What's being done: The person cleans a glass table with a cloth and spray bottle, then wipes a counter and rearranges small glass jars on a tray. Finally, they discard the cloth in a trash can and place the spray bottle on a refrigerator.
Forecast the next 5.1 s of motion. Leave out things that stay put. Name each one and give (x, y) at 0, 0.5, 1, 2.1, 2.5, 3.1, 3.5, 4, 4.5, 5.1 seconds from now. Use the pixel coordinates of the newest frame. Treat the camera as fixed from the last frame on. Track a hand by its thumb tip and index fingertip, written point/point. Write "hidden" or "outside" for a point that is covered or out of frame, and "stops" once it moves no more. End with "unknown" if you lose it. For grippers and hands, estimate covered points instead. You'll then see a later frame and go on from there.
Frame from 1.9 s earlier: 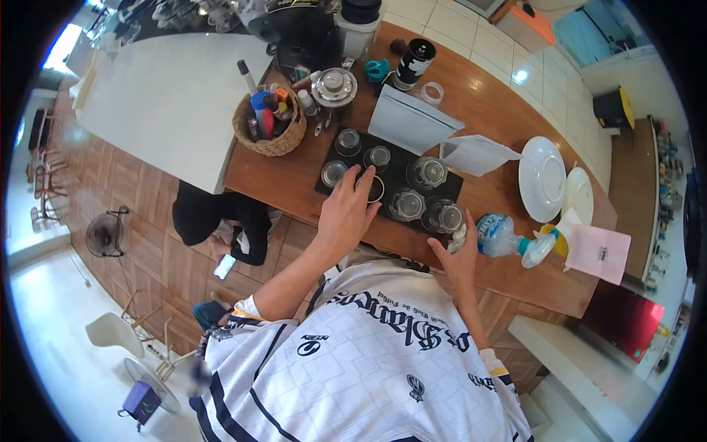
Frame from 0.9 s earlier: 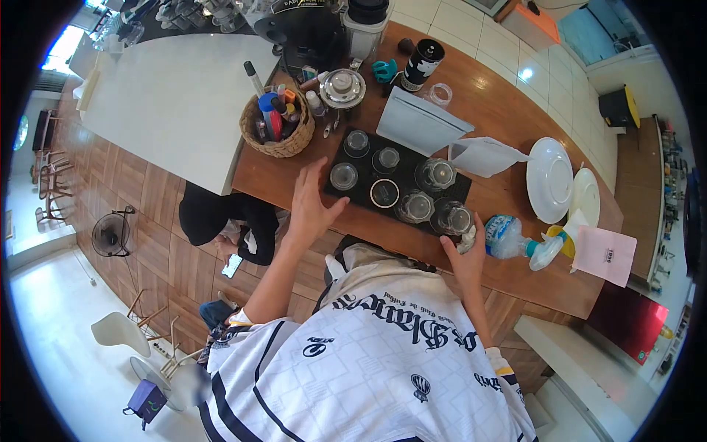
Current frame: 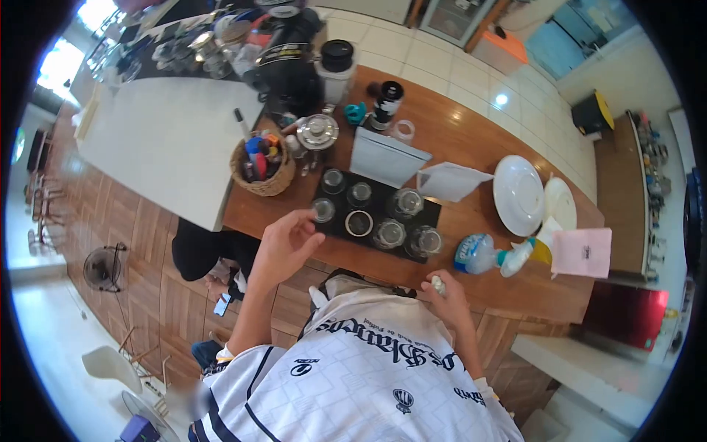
blue spray bottle: (485, 255) (485, 255) (495, 258) (558, 374) (542, 374) (495, 369) (492, 358) (476, 365) (463, 375) (557, 356)
crumpled white cloth: (439, 286) (461, 323) (492, 375) (562, 385) (582, 334) (541, 299) (542, 281) (508, 271) (500, 285) (575, 363)
left hand: (322, 242)/(317, 218) (463, 307)/(471, 280) (525, 265)/(524, 249) (565, 380)/(566, 375) (558, 374)/(556, 369) (516, 365)/(512, 362) (514, 353)/(510, 350) (499, 360)/(494, 357) (487, 368)/(482, 363) (569, 365)/(573, 355)
right hand: (424, 286)/(431, 280) (459, 313)/(451, 323) (495, 368)/(484, 374) (565, 385)/(565, 382) (584, 336)/(586, 330) (542, 300)/(544, 295) (545, 286)/(544, 279) (510, 274)/(509, 268) (503, 284)/(500, 280) (576, 366)/(579, 359)

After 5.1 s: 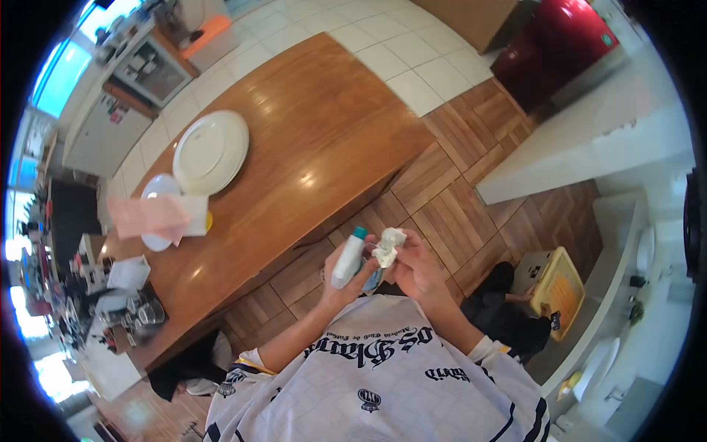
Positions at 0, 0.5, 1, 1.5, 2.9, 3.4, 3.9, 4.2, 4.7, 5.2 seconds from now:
blue spray bottle: (353, 264) (517, 214) (527, 117) (495, 14) outside outside outside outside stops
crumpled white cloth: (388, 248) (532, 208) (533, 118) (536, 36) outside outside outside outside outside hidden
left hand: (378, 261)/(371, 240) (531, 217)/(526, 205) (541, 117)/(533, 112) (503, 14)/(498, 13) outside outside outside outside outside outside
right hand: (397, 249)/(395, 230) (533, 215)/(529, 204) (535, 119)/(533, 117) (539, 35)/(538, 35) outside outside outside outside outside outside

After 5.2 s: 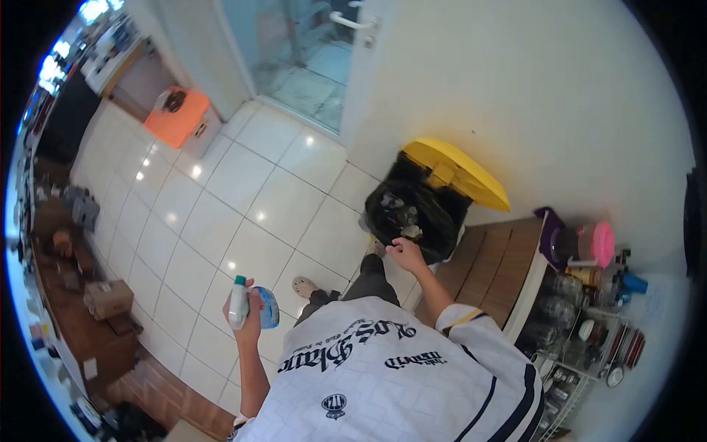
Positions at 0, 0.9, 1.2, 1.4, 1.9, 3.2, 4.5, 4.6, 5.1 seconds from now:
blue spray bottle: (252, 306) (182, 386) (155, 393) (158, 426) outside hidden hidden hidden hidden
left hand: (255, 290)/(252, 282) (180, 376)/(171, 370) (160, 388)/(143, 391) (156, 416)/(152, 427) outside unknown
right hand: (386, 249)/(393, 242) (179, 327)/(171, 316) (151, 389)/(143, 388) (151, 423)/(151, 426) outside unknown

